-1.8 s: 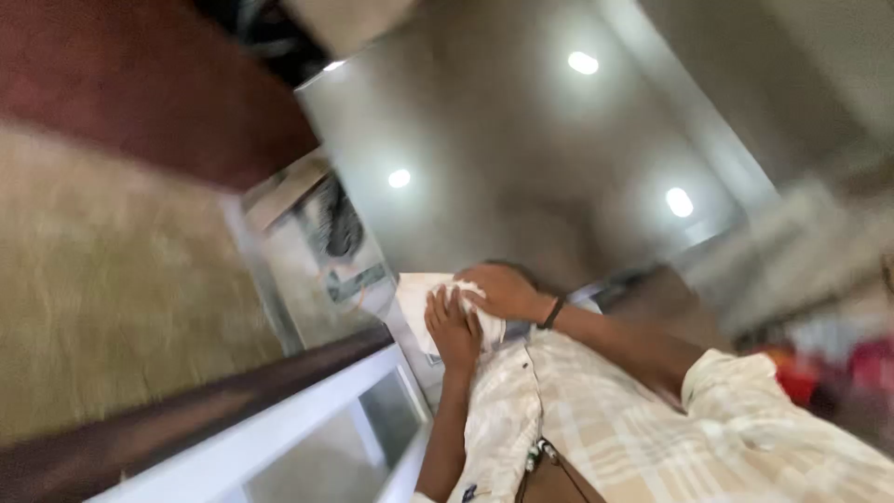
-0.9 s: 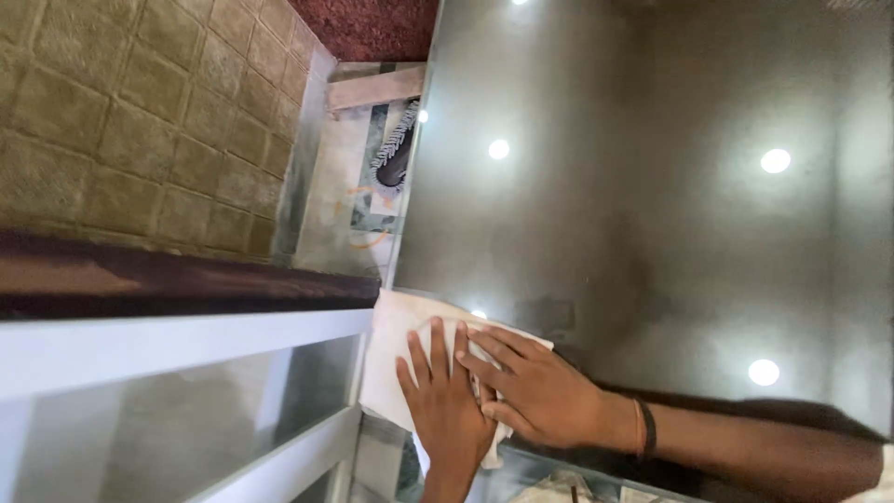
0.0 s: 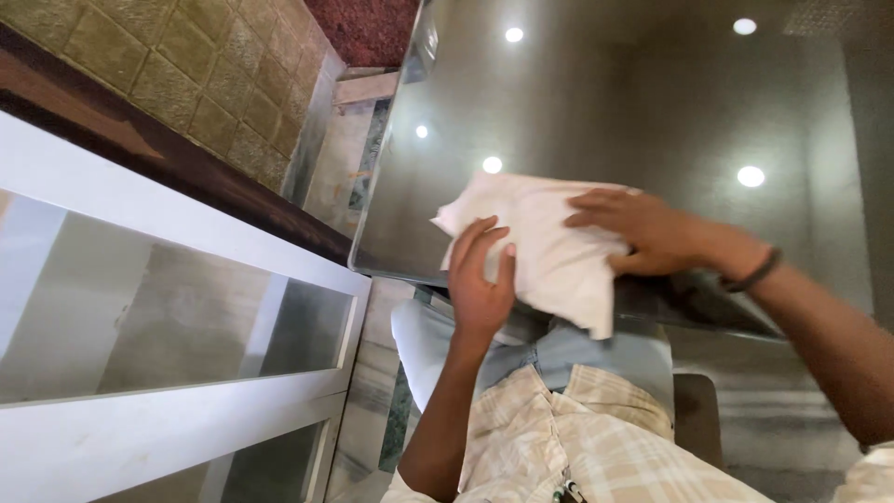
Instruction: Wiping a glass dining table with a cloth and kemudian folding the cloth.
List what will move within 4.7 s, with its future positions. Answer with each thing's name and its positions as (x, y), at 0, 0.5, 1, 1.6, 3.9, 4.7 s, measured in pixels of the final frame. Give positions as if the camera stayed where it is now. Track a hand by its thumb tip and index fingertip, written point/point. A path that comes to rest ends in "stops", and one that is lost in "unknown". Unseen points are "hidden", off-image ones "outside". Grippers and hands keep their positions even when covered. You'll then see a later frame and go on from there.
white wiping cloth: (539, 243) (577, 207) (621, 223) (787, 210) (831, 193) (520, 222)
left hand: (511, 247)/(504, 231) (332, 188)/(319, 178) (355, 185)/(345, 197) (355, 187)/(342, 193) (353, 192)/(336, 192) (352, 186)/(335, 189)
right hand: (610, 263)/(569, 218) (522, 234)/(539, 188) (600, 250)/(584, 218) (741, 225)/(778, 183) (814, 217)/(851, 193) (479, 262)/(478, 209)

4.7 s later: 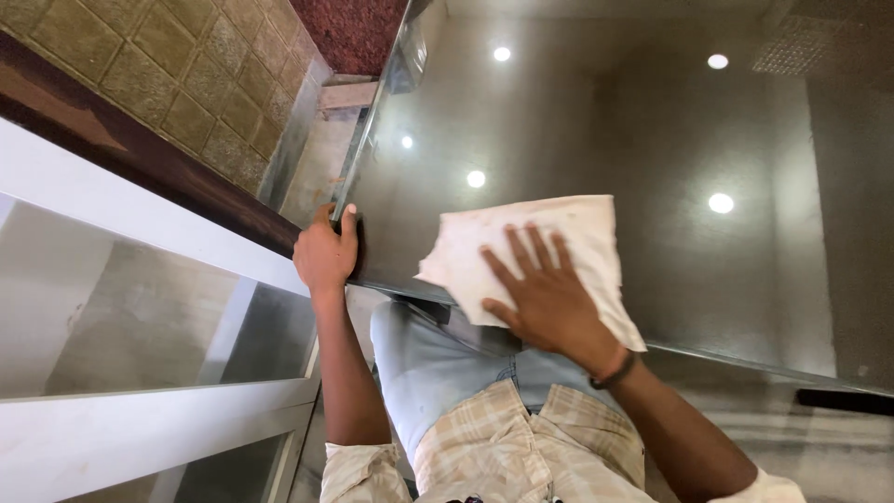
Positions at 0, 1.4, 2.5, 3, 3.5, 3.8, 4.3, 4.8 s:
white wiping cloth: (531, 263) (563, 278) (480, 241) (481, 260) (544, 248) (555, 256) (530, 223) (519, 149)
left hand: (352, 206)/(332, 207) (333, 211)/(309, 212) (499, 360)/(481, 333) (436, 301)/(441, 277) (426, 220)/(416, 214) (573, 267)/(566, 221) (537, 233)/(531, 179) (518, 145)/(519, 105)
right hand: (485, 301)/(487, 245) (521, 327)/(520, 266) (456, 265)/(445, 230) (471, 299)/(456, 259) (527, 296)/(518, 252) (552, 281)/(548, 240) (535, 240)/(536, 193) (511, 162)/(525, 117)

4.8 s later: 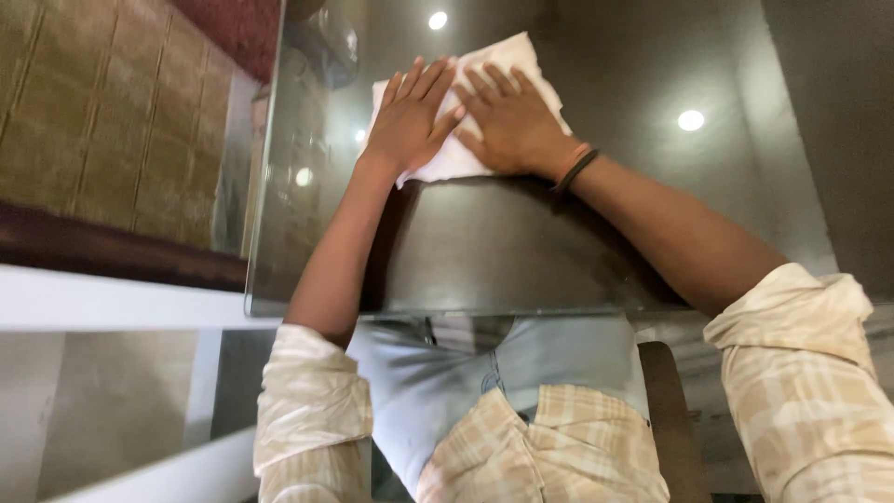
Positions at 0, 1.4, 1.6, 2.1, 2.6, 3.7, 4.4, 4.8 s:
white wiping cloth: (464, 115) (468, 103) (496, 71) (462, 124) (491, 72) (487, 78) (454, 132) (495, 67)
left hand: (460, 111)/(450, 67) (429, 99)/(430, 83) (428, 99)/(432, 85) (431, 98)/(437, 89) (429, 98)/(435, 88) (430, 92)/(435, 87) (435, 94)/(438, 91) (434, 98)/(440, 91)
right hand: (459, 131)/(460, 78) (461, 125)/(448, 81) (487, 89)/(485, 41) (446, 148)/(439, 102) (484, 95)/(477, 49) (476, 104)/(470, 58) (445, 159)/(437, 114) (482, 86)/(485, 37)

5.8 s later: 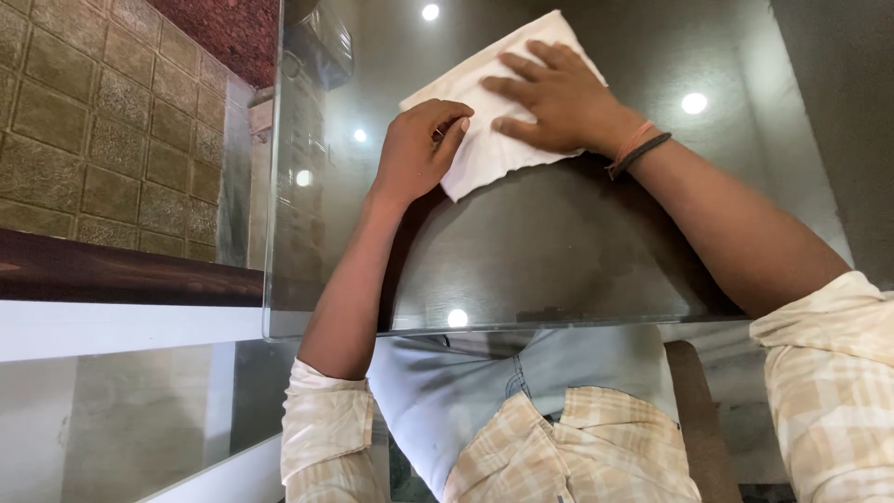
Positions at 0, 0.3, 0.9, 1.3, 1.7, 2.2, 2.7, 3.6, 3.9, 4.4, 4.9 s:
white wiping cloth: (500, 103) (511, 101) (480, 147) (482, 156) (480, 160) (481, 159) (480, 157) (488, 136) (488, 140) (485, 152) (489, 152)
right hand: (494, 127)/(484, 78) (500, 124)/(495, 72) (475, 176)/(466, 129) (478, 179)/(469, 130) (474, 184)/(465, 136) (474, 184)/(464, 136) (473, 180)/(463, 135) (483, 172)/(469, 136) (480, 166)/(467, 126) (472, 178)/(466, 148) (474, 180)/(462, 143)

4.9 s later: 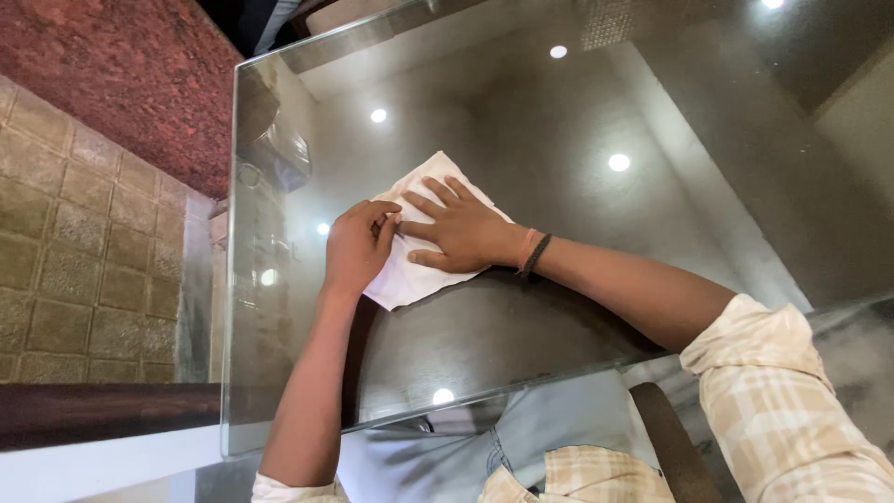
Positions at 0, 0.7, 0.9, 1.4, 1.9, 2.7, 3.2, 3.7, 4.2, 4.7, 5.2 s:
white wiping cloth: (425, 232) (429, 231) (428, 229) (429, 230) (427, 223) (446, 179) (456, 228) (558, 275) (568, 260) (505, 205) (422, 281)
right hand: (413, 259)/(400, 226) (419, 260)/(402, 222) (418, 260)/(401, 222) (415, 260)/(397, 225) (416, 250)/(399, 215) (439, 200)/(434, 159) (458, 252)/(440, 210) (571, 284)/(534, 243) (541, 257)/(544, 203) (469, 214)/(470, 166) (394, 296)/(386, 240)

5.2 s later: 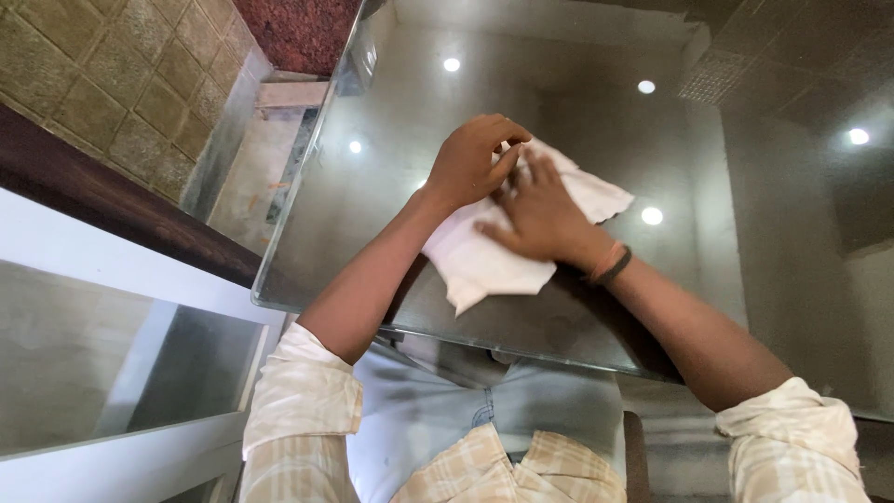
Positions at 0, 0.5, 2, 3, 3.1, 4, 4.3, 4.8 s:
white wiping cloth: (514, 224) (498, 269) (525, 240) (520, 234) (523, 234) (524, 224) (547, 204) (537, 215)
left hand: (517, 149)/(522, 142) (524, 148)/(528, 140) (529, 148)/(533, 142) (531, 147)/(537, 141) (533, 147)/(538, 142) (530, 149)/(537, 140) (531, 149)/(542, 124) (532, 154)/(541, 138)
right hand: (484, 225)/(496, 171) (470, 287)/(446, 239) (501, 252)/(479, 213) (492, 239)/(486, 191) (494, 242)/(486, 193) (494, 231)/(497, 185) (517, 211)/(516, 162) (503, 221)/(512, 173)

